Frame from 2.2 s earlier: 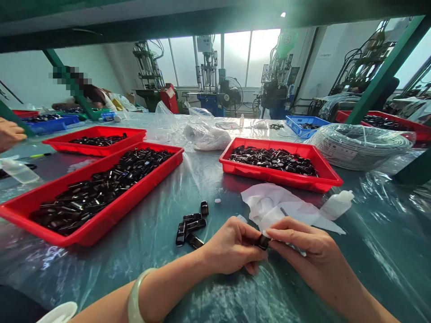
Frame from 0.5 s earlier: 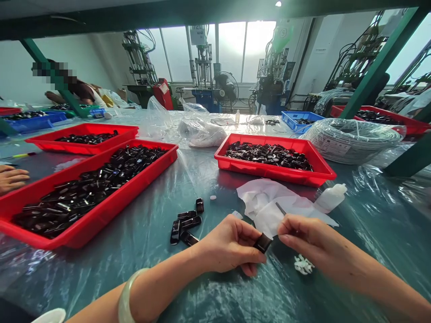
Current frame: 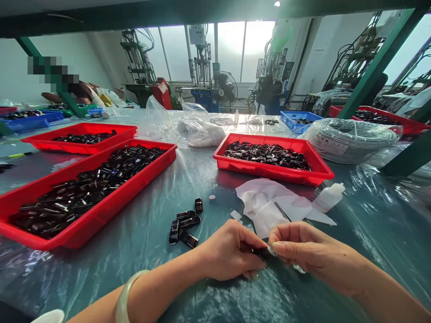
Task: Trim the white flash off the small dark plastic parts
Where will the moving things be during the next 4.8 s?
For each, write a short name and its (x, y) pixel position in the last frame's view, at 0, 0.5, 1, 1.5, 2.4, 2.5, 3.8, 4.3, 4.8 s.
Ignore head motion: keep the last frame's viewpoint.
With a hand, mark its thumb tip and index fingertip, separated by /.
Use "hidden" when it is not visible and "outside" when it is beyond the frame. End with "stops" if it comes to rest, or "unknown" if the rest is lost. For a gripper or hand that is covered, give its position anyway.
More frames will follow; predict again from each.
small dark plastic shell: (263, 253) (261, 254) (261, 244) (264, 237) hidden hidden hidden hidden hidden
small dark plastic shell: (199, 205) (199, 205) (199, 205) (199, 205) (199, 205) (199, 205) (253, 205) (250, 218) (255, 227)
small white squeeze bottle: (328, 197) (328, 197) (328, 197) (328, 197) (328, 197) (328, 197) (328, 197) (328, 197) (315, 191)
small white plastic insert: (271, 250) (270, 253) (266, 239) (266, 230) hidden hidden hidden hidden hidden
left hand: (269, 268)/(278, 271) (267, 268)/(262, 277) (268, 259)/(271, 263) (274, 257)/(274, 255) (267, 144)/(265, 147) (268, 137)/(265, 141) (256, 205)/(257, 213) (251, 203)/(257, 225) (262, 233)/(264, 235)
right hand: (270, 244)/(280, 257) (269, 249)/(270, 255) (264, 235)/(266, 243) (265, 223)/(266, 226) (265, 222)/(268, 227) (265, 222)/(267, 226) (284, 204)/(283, 193) unknown

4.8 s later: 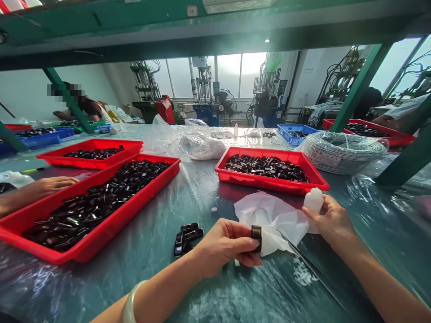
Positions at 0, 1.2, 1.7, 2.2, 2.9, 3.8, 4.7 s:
small dark plastic shell: (256, 238) (267, 254) (266, 255) (268, 258) (268, 256) stops
small white squeeze bottle: (313, 203) (293, 221) (291, 223) (292, 224) (294, 222) (291, 220) (291, 220)
left hand: (263, 244)/(266, 246) (273, 267)/(274, 272) (271, 266)/(274, 273) (272, 268)/(276, 275) (274, 275)/(271, 253) (276, 271)/(267, 255) (275, 274)/(271, 257)
right hand: (305, 203)/(305, 195) (293, 222)/(274, 220) (294, 221)/(276, 222) (297, 224)/(276, 227) (298, 222)/(278, 222) (297, 223)/(277, 223) (297, 227)/(278, 221)

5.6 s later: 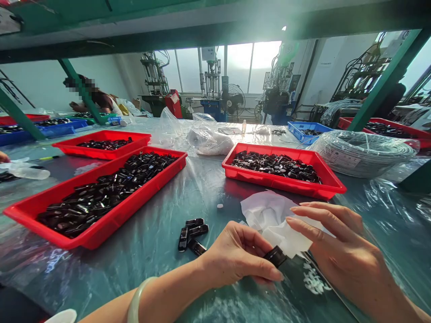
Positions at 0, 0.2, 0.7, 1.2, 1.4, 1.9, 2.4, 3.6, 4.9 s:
small dark plastic shell: (275, 257) (276, 259) (272, 251) (266, 240) (255, 225) (247, 215) (252, 221) (266, 249) (270, 255)
small white squeeze bottle: (310, 224) (311, 225) (311, 210) (333, 208) stops
small white plastic insert: hidden hidden hidden hidden hidden hidden (264, 242) (269, 243) (274, 249)
left hand: (286, 278)/(279, 260) (287, 278)/(279, 260) (284, 269)/(273, 256) (284, 258)/(269, 246) (273, 236)/(258, 230) (264, 223)/(251, 220) (267, 230)/(256, 225) (278, 265)/(265, 256) (284, 274)/(268, 260)
right hand: (315, 230)/(291, 225) (308, 229)/(287, 223) (304, 215)/(304, 202) (317, 210)/(326, 205) (322, 201)/(353, 187) (242, 274)/(236, 265) (269, 247)/(261, 248) (273, 252)/(269, 255) (310, 263)/(310, 279)

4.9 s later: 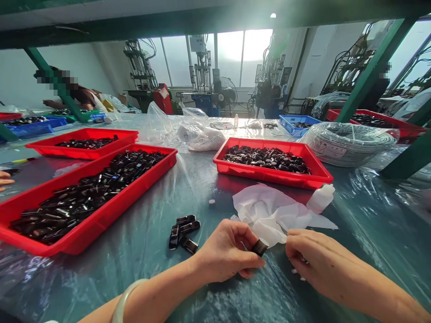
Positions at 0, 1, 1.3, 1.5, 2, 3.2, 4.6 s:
small dark plastic shell: (259, 248) (258, 246) (258, 247) (258, 249) (255, 171) hidden hidden
small dark plastic shell: (186, 220) (186, 220) (186, 220) (186, 220) hidden (241, 235) (260, 237)
left hand: (272, 265)/(258, 253) (273, 259)/(258, 252) (272, 262)/(258, 254) (271, 265)/(258, 255) (265, 180)/(258, 180) (238, 232)/(241, 233) (269, 221)/(260, 238)
right hand: (298, 252)/(298, 267) (269, 242)/(259, 246) (267, 243)/(257, 250) (265, 244)/(259, 256) (264, 239)/(253, 226) (262, 245)/(251, 235) (254, 250)/(247, 252)

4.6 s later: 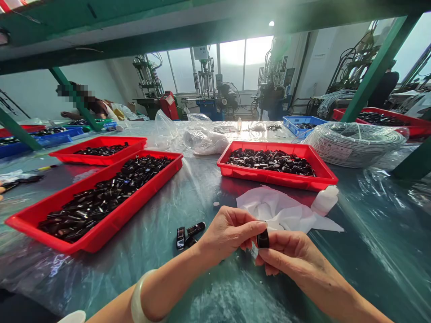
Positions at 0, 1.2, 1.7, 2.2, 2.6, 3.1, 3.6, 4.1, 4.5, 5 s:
small dark plastic shell: (263, 238) (261, 229) (262, 231) (258, 227) (264, 236) (272, 248) stops
metal tweezers: hidden (289, 237) (322, 248) (315, 223) (315, 213) (340, 216) (337, 221) (336, 223) (335, 222) (337, 227)
left hand: (270, 222)/(262, 239) (265, 220)/(268, 239) (264, 224)/(269, 242) (261, 224)/(264, 236) (272, 240)/(274, 249) (273, 254)/(275, 262) (274, 255)/(277, 261) (273, 256)/(275, 264) (273, 256)/(274, 265) (272, 253)/(275, 262)
right hand: (256, 249)/(250, 252) (304, 244)/(306, 253) (301, 229)/(301, 234) (308, 207)/(309, 226) (308, 210)/(308, 193) (308, 218)/(310, 215) (297, 221)/(303, 222) (293, 221)/(299, 223) (295, 221)/(300, 223) (289, 234)/(291, 223)

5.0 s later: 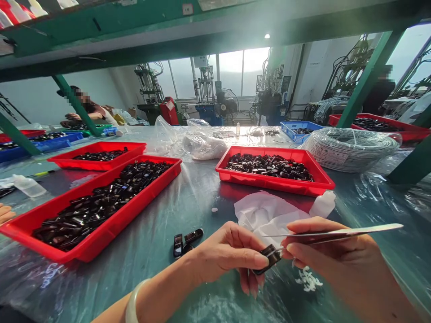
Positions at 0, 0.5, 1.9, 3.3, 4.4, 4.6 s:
small dark plastic shell: (269, 257) (269, 255) (269, 253) (273, 243) (279, 251) (279, 253)
metal tweezers: (333, 234) (345, 260) (340, 222) (324, 212) (305, 217) (304, 218)
left hand: (270, 262)/(274, 270) (268, 257)/(273, 270) (267, 255)/(273, 263) (279, 258)/(284, 247) (289, 271)/(290, 262) (288, 274)/(293, 264)
right hand: (286, 241)/(289, 229) (291, 250)/(291, 250) (303, 229)/(305, 224) (307, 211)/(309, 208) (291, 214)/(294, 218) (289, 214)/(294, 221)

